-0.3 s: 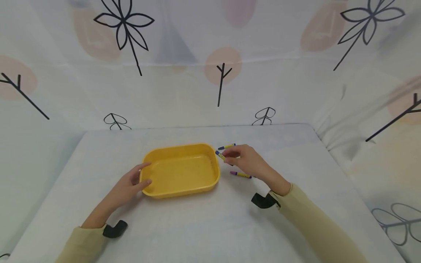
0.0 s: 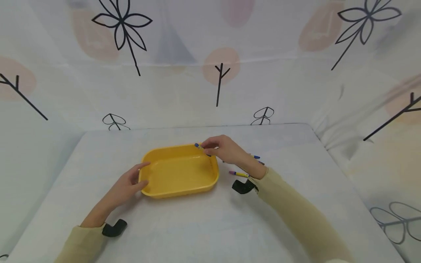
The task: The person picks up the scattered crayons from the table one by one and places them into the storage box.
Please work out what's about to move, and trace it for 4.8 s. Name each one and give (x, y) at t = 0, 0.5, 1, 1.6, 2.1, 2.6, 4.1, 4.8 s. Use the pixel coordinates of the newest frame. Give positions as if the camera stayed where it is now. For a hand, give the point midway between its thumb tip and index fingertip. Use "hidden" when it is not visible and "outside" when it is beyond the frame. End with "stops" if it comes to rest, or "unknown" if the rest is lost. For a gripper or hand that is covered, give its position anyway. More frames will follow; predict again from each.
teal crayon with yellow wrapper: (203, 149) (175, 146) (172, 164) (172, 167) stops
lilac crayon with yellow wrapper: (239, 174) hidden hidden hidden hidden hidden (218, 148) (183, 147)
right hand: (208, 150) (181, 147) (176, 165) (176, 167) (184, 153) (231, 157) (219, 147) (184, 145)

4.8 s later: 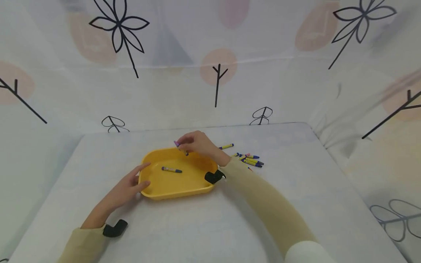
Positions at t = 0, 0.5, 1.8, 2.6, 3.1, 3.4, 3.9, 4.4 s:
lilac crayon with yellow wrapper: (182, 148) (181, 161) stops
plum crayon with yellow wrapper: (246, 171) (246, 171) (246, 171) (248, 172) (245, 166) (231, 153) (194, 141) (177, 147)
right hand: (183, 146) (180, 161) (236, 145) (259, 172) (255, 167) (237, 155) (201, 142) (183, 149)

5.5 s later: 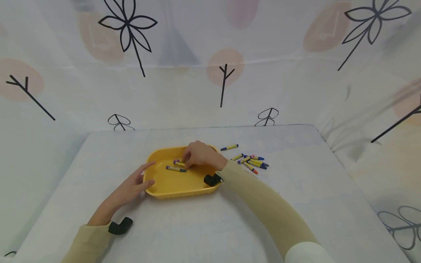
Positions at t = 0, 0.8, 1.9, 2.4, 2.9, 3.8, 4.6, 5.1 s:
pink crayon with yellow wrapper: (246, 159) hidden (247, 159) (245, 153) (218, 143) (181, 152) (188, 164) (190, 164)
right hand: (189, 165) (210, 146) (253, 159) (249, 154) (222, 143) (186, 153) (192, 164) (203, 146)

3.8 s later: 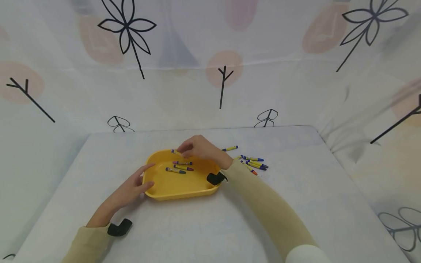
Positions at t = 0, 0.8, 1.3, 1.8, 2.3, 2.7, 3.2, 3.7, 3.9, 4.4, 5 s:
pink crayon with yellow wrapper: (180, 153) (187, 165) stops
navy crayon with yellow wrapper: (230, 148) (230, 148) (230, 148) (230, 148) (230, 150) (230, 146) (216, 136) (187, 139) (182, 143) (185, 167) (188, 170)
right hand: (185, 154) (192, 165) (203, 148) (236, 144) (237, 150) (236, 147) (223, 137) (194, 140) (188, 145) (189, 167) (194, 170)

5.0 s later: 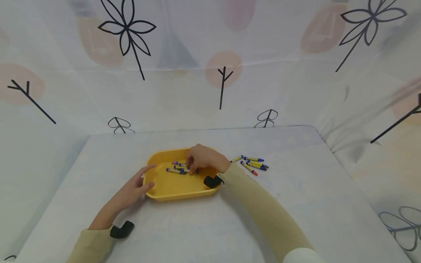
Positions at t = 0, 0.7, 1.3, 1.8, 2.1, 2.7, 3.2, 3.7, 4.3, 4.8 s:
blue crayon with yellow wrapper: (254, 159) (254, 159) (254, 159) (254, 157) (254, 152) (225, 144) (191, 144) (180, 158) (187, 166) (188, 167)
right hand: (194, 171) (211, 149) (259, 157) (261, 158) (261, 152) (231, 145) (197, 145) (186, 158) (190, 164) (198, 154)

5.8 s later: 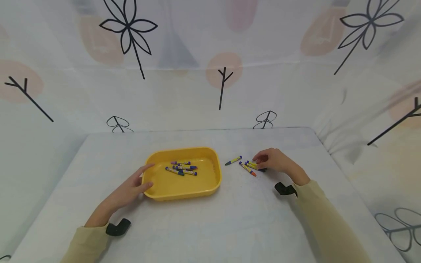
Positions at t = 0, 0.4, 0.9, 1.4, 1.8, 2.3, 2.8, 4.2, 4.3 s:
dark crayon with yellow wrapper: (257, 164) (257, 165) (256, 161) (236, 155) (207, 152) (186, 155) (184, 162) stops
right hand: (261, 165) (261, 167) (261, 163) (240, 156) (211, 153) (190, 155) (188, 161) (255, 156) (259, 160)

